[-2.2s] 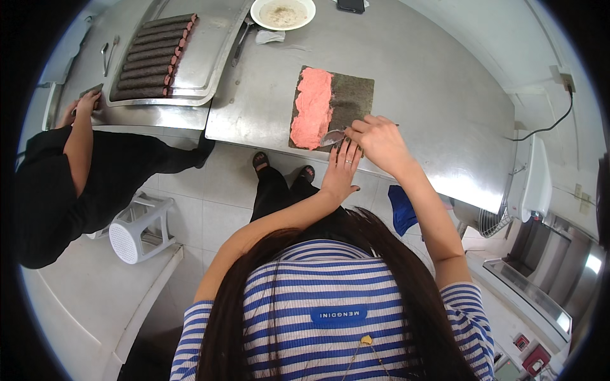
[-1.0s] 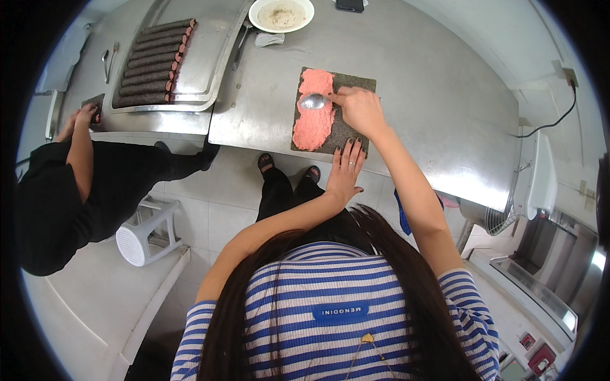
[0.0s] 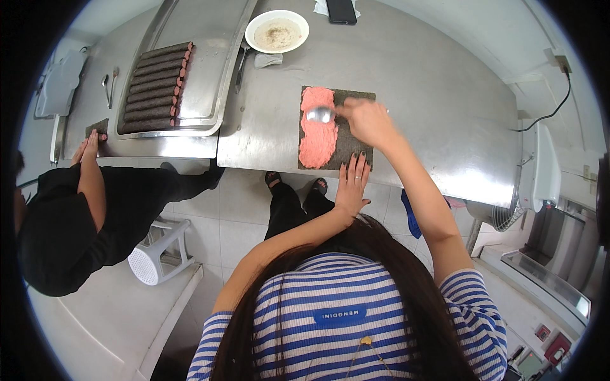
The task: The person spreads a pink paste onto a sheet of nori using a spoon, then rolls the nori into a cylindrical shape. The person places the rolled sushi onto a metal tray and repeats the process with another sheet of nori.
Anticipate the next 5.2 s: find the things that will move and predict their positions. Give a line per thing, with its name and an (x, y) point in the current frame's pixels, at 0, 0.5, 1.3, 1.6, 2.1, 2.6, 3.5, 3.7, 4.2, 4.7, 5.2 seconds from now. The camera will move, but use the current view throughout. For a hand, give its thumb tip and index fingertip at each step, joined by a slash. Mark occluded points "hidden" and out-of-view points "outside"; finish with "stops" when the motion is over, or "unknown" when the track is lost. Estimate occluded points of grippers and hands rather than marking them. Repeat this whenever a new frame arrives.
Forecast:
metal spoon: (331, 113) (336, 101) (346, 166) (354, 159) (352, 154) (326, 151) (324, 126) (325, 92) (334, 94) (340, 91) (327, 91)
right hand: (353, 117)/(339, 111) (357, 112)/(348, 102) (367, 177)/(358, 166) (374, 164)/(365, 155) (369, 160)/(362, 152) (343, 149)/(332, 143) (346, 123)/(329, 120) (345, 98)/(330, 93) (354, 95)/(339, 89) (360, 95)/(347, 90) (345, 93)/(334, 90)

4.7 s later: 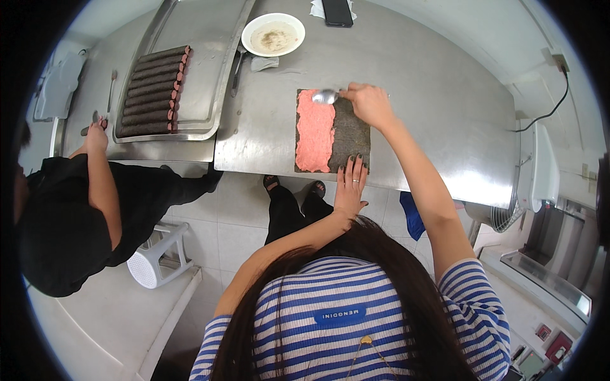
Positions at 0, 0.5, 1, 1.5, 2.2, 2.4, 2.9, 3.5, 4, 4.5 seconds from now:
metal spoon: (335, 95) (322, 95) (324, 83) (347, 87) (327, 155) (316, 174) (325, 114) (335, 127) (338, 175) (317, 145)
right hand: (355, 99)/(343, 94) (341, 96)/(329, 94) (342, 85)/(330, 82) (363, 95)/(353, 89) (347, 164)/(335, 158) (339, 175)/(327, 166) (343, 121)/(332, 116) (353, 131)/(341, 124) (355, 181)/(347, 172) (337, 149)/(325, 142)

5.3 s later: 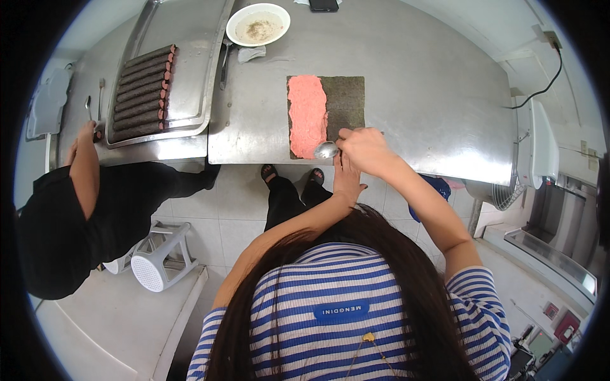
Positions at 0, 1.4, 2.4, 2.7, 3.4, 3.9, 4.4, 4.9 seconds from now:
metal spoon: (335, 147) (325, 100) (334, 135) (348, 133) (315, 133) (316, 137) (318, 146) (316, 160)
right hand: (349, 151)/(343, 145) (347, 104)/(335, 99) (350, 143)/(345, 140) (364, 141)/(358, 139) (330, 146)/(328, 136) (333, 146)/(326, 133) (336, 149)/(328, 142) (336, 157)/(327, 151)

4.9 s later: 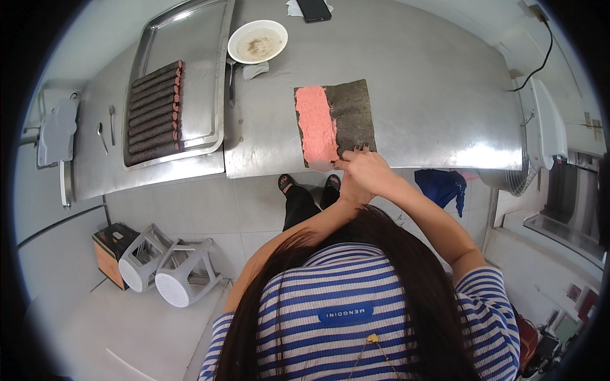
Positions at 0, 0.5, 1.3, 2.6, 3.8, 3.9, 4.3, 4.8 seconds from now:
metal spoon: (331, 165) (339, 166) (322, 113) (330, 145) (350, 110) (347, 99) (342, 123) (346, 164)
left hand: (386, 191)/(375, 159) (384, 188)/(373, 158) (384, 195)/(371, 158) (383, 200)/(370, 165) (380, 197)/(372, 159) (380, 195)/(372, 158) (378, 195)/(371, 160) (373, 194)/(372, 169)
right hand: (349, 160)/(340, 155) (358, 170)/(350, 160) (342, 107)/(329, 106) (349, 152)/(337, 142) (362, 121)/(355, 118) (360, 106)/(354, 105) (357, 130)/(350, 130) (360, 172)/(360, 171)

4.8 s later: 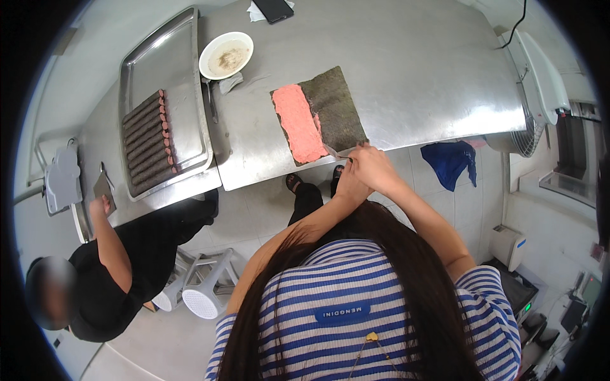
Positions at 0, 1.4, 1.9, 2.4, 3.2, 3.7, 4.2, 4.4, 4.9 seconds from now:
metal spoon: (339, 156) (312, 156) (304, 145) (310, 151) (325, 157) (323, 169) (342, 126) (339, 122) (346, 143)
left hand: (375, 181)/(369, 155) (298, 191)/(302, 174) (296, 195)/(299, 176) stops
right hand: (354, 162)/(354, 160) (326, 172)/(327, 164) (318, 157)/(319, 147) (327, 160)/(329, 156) (340, 175)/(337, 164) (337, 187)/(334, 175) (361, 138)/(353, 131) (358, 130)/(349, 125) (368, 143)/(358, 143)

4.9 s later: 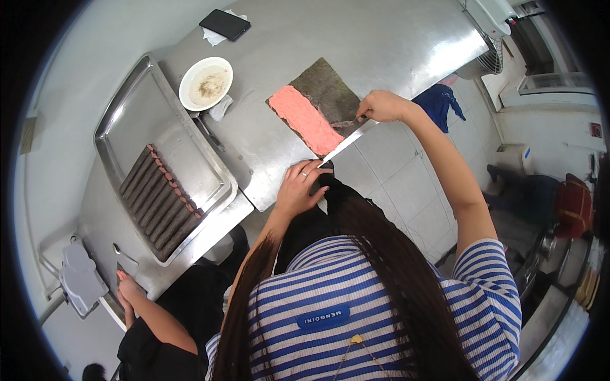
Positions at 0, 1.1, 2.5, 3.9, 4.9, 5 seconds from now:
metal spoon: (353, 122) (333, 169) (238, 110) stops
left hand: (325, 189)/(322, 171) (320, 194)/(319, 177) (309, 183)/(308, 168) (289, 140)/(297, 139) (308, 119)/(292, 107) (308, 118)/(292, 105)
right hand: (370, 114)/(360, 118) (347, 175)/(340, 181) (328, 171)/(324, 165) (323, 154)/(319, 146) (343, 139)/(345, 132) (343, 139)/(345, 132)

